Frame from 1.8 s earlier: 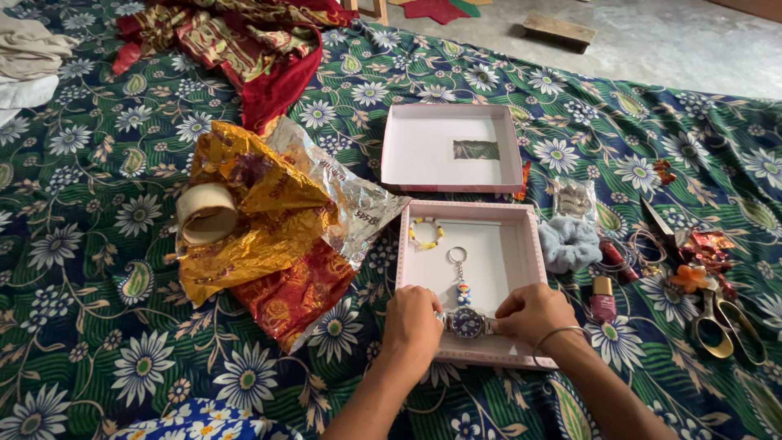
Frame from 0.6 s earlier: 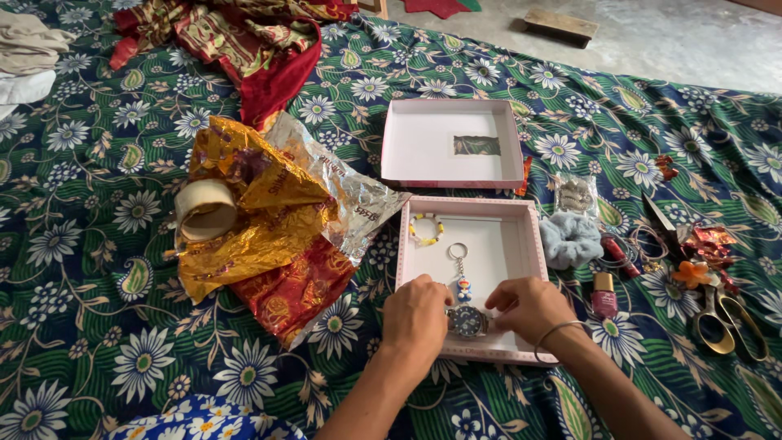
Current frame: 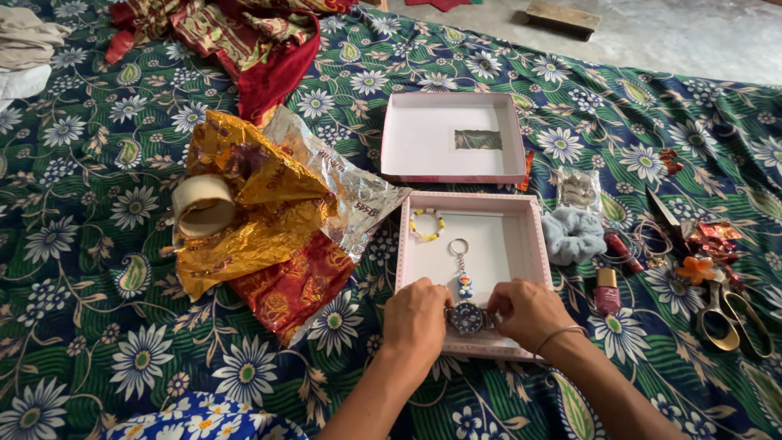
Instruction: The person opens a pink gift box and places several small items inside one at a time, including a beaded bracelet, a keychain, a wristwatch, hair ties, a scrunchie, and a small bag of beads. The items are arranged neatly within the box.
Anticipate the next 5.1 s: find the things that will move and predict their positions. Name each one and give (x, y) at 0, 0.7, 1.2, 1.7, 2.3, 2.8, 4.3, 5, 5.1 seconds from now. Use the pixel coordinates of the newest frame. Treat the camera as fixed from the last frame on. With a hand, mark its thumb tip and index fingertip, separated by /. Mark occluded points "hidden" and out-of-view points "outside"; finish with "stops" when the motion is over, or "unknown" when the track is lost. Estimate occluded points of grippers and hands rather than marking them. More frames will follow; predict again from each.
thin blue hair ties with bows: (623, 252) (623, 252) (623, 252) (623, 252) (623, 252) (623, 252) (642, 240) (683, 229) (685, 228)
left hand: (438, 301)/(448, 301) (436, 304)/(446, 300) (419, 294)/(435, 285) (432, 290)/(434, 278) (548, 298)/(548, 295) (634, 261)/(635, 258) (638, 233)/(647, 232) (700, 221)/(702, 211) (699, 228)/(693, 216)
right hand: (502, 323)/(496, 312) (500, 330)/(497, 312) (511, 320)/(505, 294) (621, 283)/(622, 270) (698, 286)/(705, 277) (692, 250)/(692, 239) (727, 244)/(717, 237) (703, 245)/(696, 231) (701, 253)/(697, 222)

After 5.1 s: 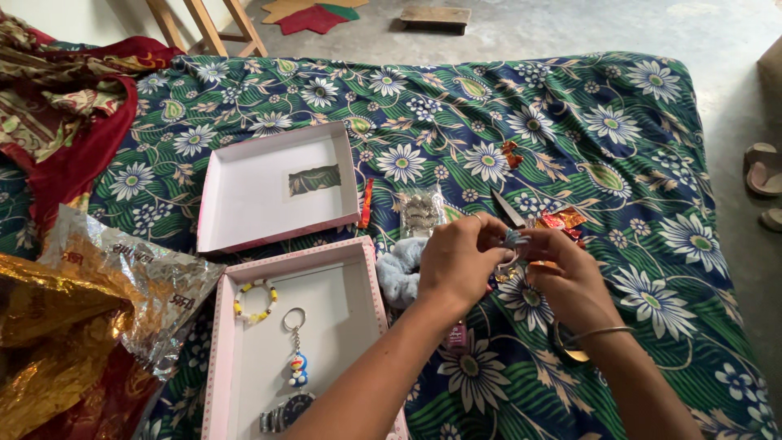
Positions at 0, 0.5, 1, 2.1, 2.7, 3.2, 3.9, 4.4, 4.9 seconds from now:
thin blue hair ties with bows: (513, 246) (470, 263) (426, 280) (275, 318) (265, 328) (269, 329) (270, 348) (257, 351) (257, 354)
left hand: (507, 255)/(501, 241) (469, 284)/(456, 251) (406, 321)/(402, 278) (204, 354)/(222, 357) (195, 360)/(213, 357) (212, 371)/(223, 346) (217, 389)/(216, 372) (213, 388)/(215, 361) (205, 392)/(216, 361)
right hand: (530, 272)/(520, 237) (487, 277)/(484, 259) (459, 297)/(454, 276) (300, 327)/(295, 327) (281, 333)/(284, 334) (285, 333)/(289, 332) (282, 355)/(279, 346) (253, 376)/(253, 347) (244, 383)/(243, 357)

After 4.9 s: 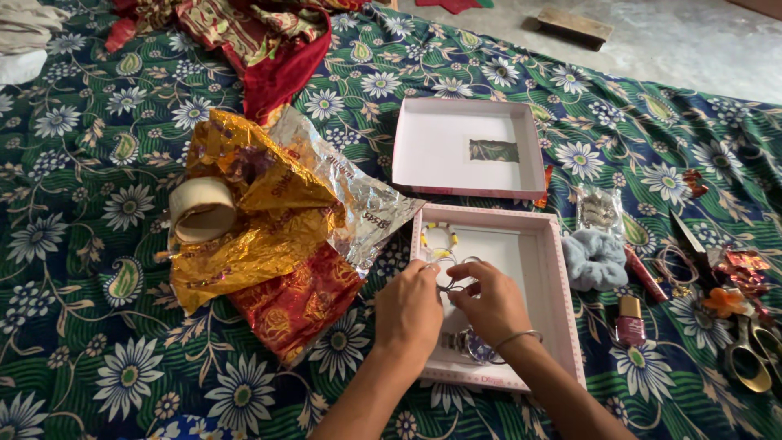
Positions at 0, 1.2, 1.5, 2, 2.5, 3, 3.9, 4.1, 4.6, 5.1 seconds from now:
left hand: (426, 290)/(435, 269) (423, 301)/(426, 289) (425, 291)/(426, 287) (429, 297)/(432, 298) (423, 302)/(429, 298) (417, 300)/(414, 295) (427, 306)/(434, 300) (431, 301)/(431, 303) stops
right hand: (450, 294)/(450, 274) (457, 301)/(454, 282) (464, 300)/(463, 284) (466, 320)/(449, 296) (467, 325)/(448, 298) (465, 329)/(446, 304) (458, 332)/(454, 305) (457, 328)/(455, 297) (457, 323)/(456, 293) (460, 319)/(459, 307)

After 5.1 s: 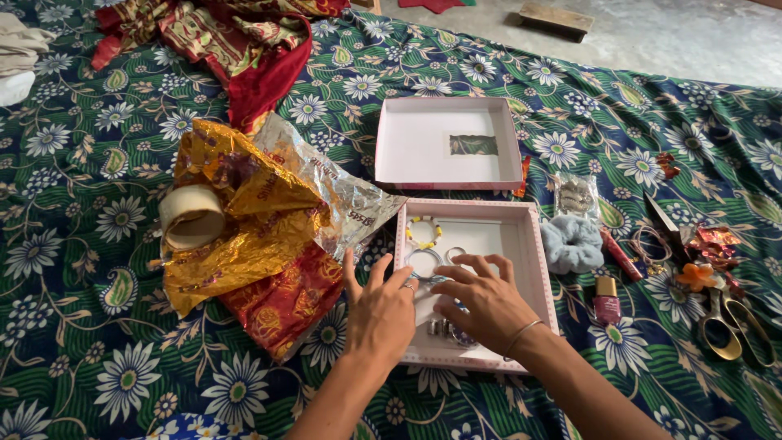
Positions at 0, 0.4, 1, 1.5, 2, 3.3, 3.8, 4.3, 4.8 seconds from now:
fluffy light blue scrunchie: (572, 243) (572, 243) (572, 243) (572, 243) (572, 243) (640, 243) (603, 261) (605, 276) (602, 283)
left hand: (413, 288)/(412, 292) (413, 288)/(420, 279) (494, 287)/(497, 279) (595, 308)/(603, 294) (599, 288)/(603, 276) (670, 230)/(649, 217) (628, 269)/(601, 225) (609, 281)/(598, 231) (637, 261)/(622, 246)
right hand: (439, 309)/(439, 297) (473, 284)/(468, 276) (553, 283)/(547, 275) (635, 294)/(632, 282) (656, 282)/(650, 274) (697, 256)/(673, 238) (668, 256)/(652, 235) (653, 262)/(634, 254) (644, 255)/(620, 252)

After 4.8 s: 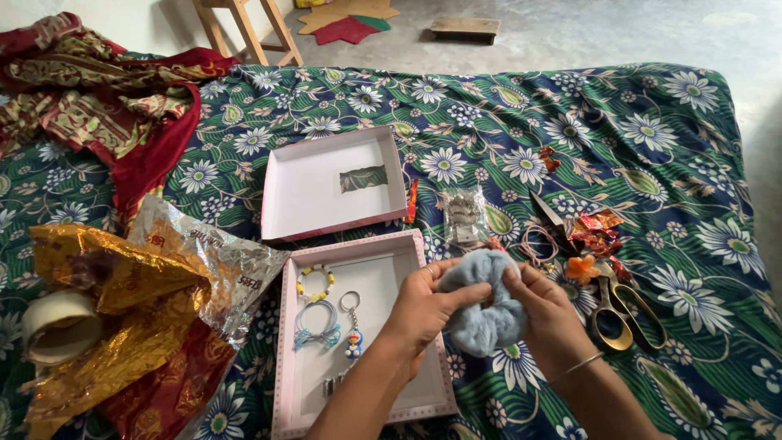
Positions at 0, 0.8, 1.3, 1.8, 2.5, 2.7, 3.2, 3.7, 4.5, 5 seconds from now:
fluffy light blue scrunchie: (486, 302) (452, 297) (400, 299) (353, 279) (345, 257) (352, 253) (373, 271) (383, 272) (387, 278) (388, 278)
left hand: (486, 286)/(482, 267) (409, 261)/(427, 271) (367, 289)/(364, 271) (297, 279)/(292, 273) (306, 280)/(309, 248) (319, 282)/(310, 242) (344, 297)/(338, 258) (355, 297)/(350, 257) (342, 295)/(355, 270) (341, 297)/(353, 270)
right hand: (510, 269)/(491, 269) (471, 295)/(458, 279) (442, 260)/(410, 277) (363, 307)/(378, 253) (348, 275)/(340, 245) (361, 269)/(348, 231) (380, 282)/(364, 246) (398, 280)/(378, 250) (399, 284)/(385, 265) (410, 265)/(396, 253)

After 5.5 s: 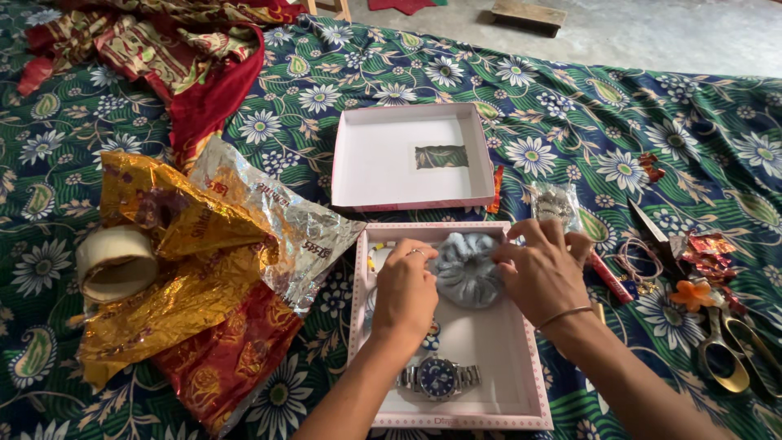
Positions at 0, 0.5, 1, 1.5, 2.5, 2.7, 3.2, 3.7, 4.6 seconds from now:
cartoon figure keychain: (433, 330) (433, 330) (433, 330) (427, 316) (425, 284) stops
left hand: (426, 274)/(434, 256) (402, 274)/(411, 255) (413, 286)/(416, 284) (408, 293)/(415, 289) (409, 268)/(416, 256) (408, 266)/(417, 254) (392, 273)/(418, 254) (380, 283)/(402, 262) (401, 289)/(416, 255)
right hand: (503, 267)/(495, 260) (489, 273)/(479, 261) (468, 290)/(459, 271) (464, 291)/(457, 270) (463, 289)/(460, 271) (464, 289)/(460, 270) (468, 292)/(462, 260) (461, 301)/(450, 253) (521, 261)/(502, 253)

